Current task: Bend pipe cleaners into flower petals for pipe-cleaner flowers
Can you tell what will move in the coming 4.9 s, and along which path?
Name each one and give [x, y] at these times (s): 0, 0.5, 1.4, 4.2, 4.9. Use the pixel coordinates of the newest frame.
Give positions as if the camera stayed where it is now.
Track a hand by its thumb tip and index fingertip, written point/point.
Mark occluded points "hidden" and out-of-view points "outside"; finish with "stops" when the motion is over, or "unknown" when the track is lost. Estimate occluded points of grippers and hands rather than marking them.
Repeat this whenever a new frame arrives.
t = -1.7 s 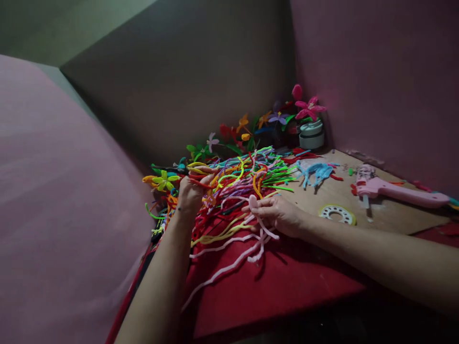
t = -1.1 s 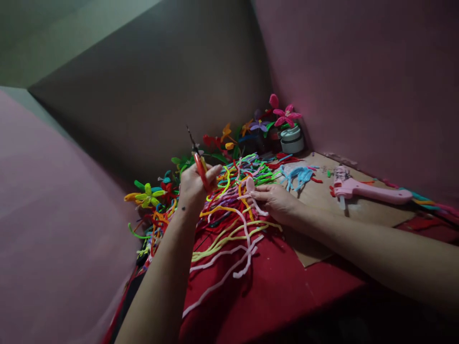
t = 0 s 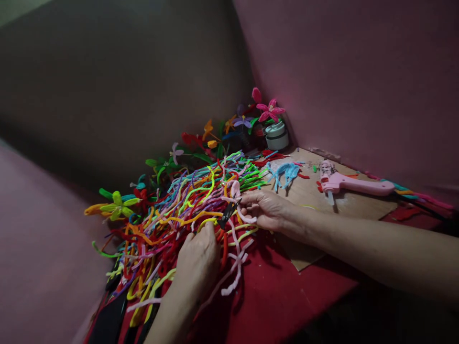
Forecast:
red-handled cutting pliers: [223, 225] [227, 230] [207, 220] [204, 226] [204, 226]
light pink pipe-cleaner petal: [236, 193] [234, 202] [228, 212] [267, 163] [273, 177]
long light pink pipe cleaner: [217, 287] [217, 287] [217, 287] [217, 287] [214, 213]
left hand: [210, 242]/[215, 240] [213, 247]/[215, 245] [205, 226]/[207, 227] [227, 258]/[227, 264] [206, 238]/[206, 240]
right hand: [239, 205]/[243, 201] [238, 215]/[238, 208] [232, 220]/[238, 224] [263, 169]/[263, 163] [238, 214]/[237, 203]

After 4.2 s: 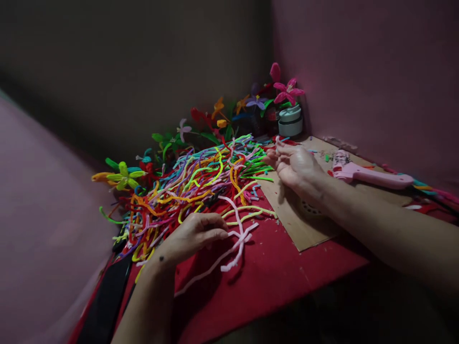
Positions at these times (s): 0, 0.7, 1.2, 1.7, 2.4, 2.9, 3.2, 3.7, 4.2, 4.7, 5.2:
light pink pipe-cleaner petal: [280, 144] [284, 160] stops
long light pink pipe cleaner: [214, 266] [218, 191] [231, 200] [233, 200] [240, 202] [241, 191] [246, 188] [246, 173] [250, 171] [235, 194] [233, 202]
left hand: [230, 232]/[229, 238] [211, 212]/[210, 214] [230, 213]/[231, 220] [235, 212]/[236, 218] [239, 212]/[239, 215] [215, 213]/[211, 222] [219, 213]/[211, 225] [219, 206]/[214, 219] [202, 204]/[198, 211] [228, 199]/[231, 191] [234, 204]/[234, 203]
right hand: [273, 152]/[275, 145] [244, 192]/[244, 182] [239, 184]/[239, 192] [248, 178]/[251, 182] [255, 168]/[265, 175] [274, 147]/[289, 154] [280, 139]/[297, 147] [250, 168]/[246, 164] [263, 155]/[263, 156] [240, 184]/[237, 184] [235, 203]/[237, 216]

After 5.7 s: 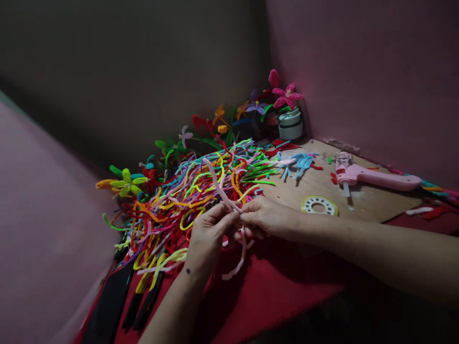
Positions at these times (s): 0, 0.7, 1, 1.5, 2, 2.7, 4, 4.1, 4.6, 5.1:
long light pink pipe cleaner: [232, 205] [220, 213] [219, 218] [214, 213] [220, 208] [219, 207] [222, 208] [223, 208] [224, 208] [227, 208]
left hand: [240, 212]/[241, 207] [202, 198]/[205, 198] [195, 199]/[195, 203] [172, 196]/[175, 200] [238, 215]/[241, 210] [232, 209]/[234, 212] [230, 208]/[234, 218] [231, 208]/[233, 219] [231, 208]/[233, 216] [232, 208]/[231, 212]
right hand: [239, 220]/[243, 237] [237, 236]/[242, 245] [232, 238]/[239, 246] [231, 233]/[245, 237] [236, 228]/[238, 239] [237, 222]/[236, 227] [232, 224]/[232, 241] [232, 221]/[231, 241] [232, 224]/[239, 233] [231, 221]/[237, 229]

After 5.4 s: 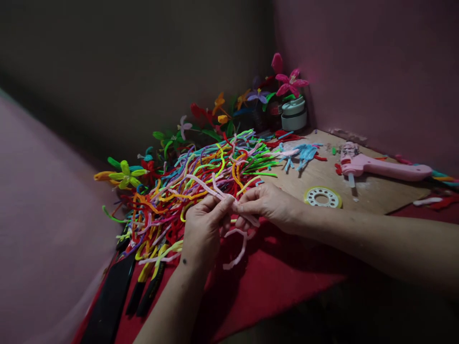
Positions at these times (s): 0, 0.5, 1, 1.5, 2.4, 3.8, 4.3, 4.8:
long light pink pipe cleaner: [227, 198] [231, 202] [230, 208] [233, 203] [234, 199] [236, 219] stops
left hand: [233, 198]/[234, 206] [231, 210]/[238, 203] [239, 215]/[235, 226] [226, 212]/[227, 202] [235, 209]/[234, 215] [225, 211]/[223, 221] [223, 209]/[223, 218] [218, 207]/[219, 218]
right hand: [230, 211]/[243, 218] [240, 214]/[244, 220] [242, 214]/[247, 224] [238, 207]/[238, 214] [241, 212]/[243, 221] [236, 214]/[247, 226] [237, 228]/[246, 230] [237, 232]/[249, 238]

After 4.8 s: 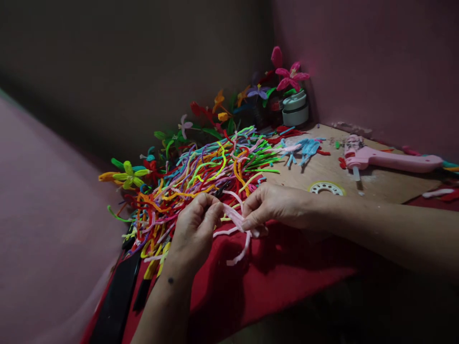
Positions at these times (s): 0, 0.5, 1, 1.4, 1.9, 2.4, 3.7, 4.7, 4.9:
long light pink pipe cleaner: [236, 218] [243, 216] [245, 222] [245, 220] [244, 213] [240, 210] [244, 211] [239, 208] [241, 207]
left hand: [220, 203]/[221, 215] [237, 210]/[237, 217] [237, 206]/[234, 216] [237, 206]/[237, 212] [234, 206]/[236, 212] [230, 205]/[231, 208] [238, 199]/[239, 211] [235, 198]/[238, 208] [237, 197]/[239, 207]
right hand: [239, 228]/[251, 234] [242, 218]/[256, 229] [236, 216]/[250, 230] [237, 217]/[242, 229] [236, 215]/[247, 230] [234, 215]/[251, 230] [241, 206]/[245, 223] [239, 216]/[238, 219] [239, 211]/[245, 220]

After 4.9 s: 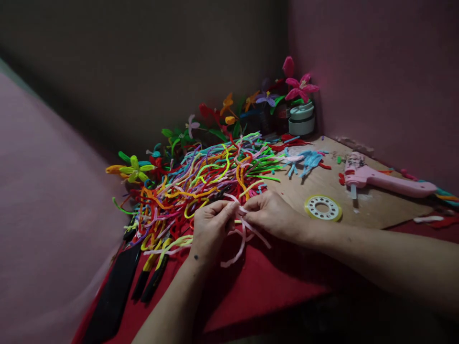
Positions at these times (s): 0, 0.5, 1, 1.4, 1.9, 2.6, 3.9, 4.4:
long light pink pipe cleaner: [241, 213] [241, 217] [251, 191] [250, 191] [243, 196] [243, 200] [248, 196] [246, 197]
left hand: [238, 204]/[239, 213] [240, 210]/[243, 214] [250, 225]/[261, 214] [252, 222]/[264, 217] [243, 217]/[248, 220] [241, 212]/[230, 197] [245, 219]/[246, 206] [249, 214]/[253, 208]
right hand: [239, 218]/[243, 226] [239, 226]/[245, 232] [246, 194]/[254, 192] [245, 198]/[253, 200] [243, 194]/[250, 208] [242, 197]/[247, 209] [244, 191]/[246, 199] [242, 191]/[247, 203]

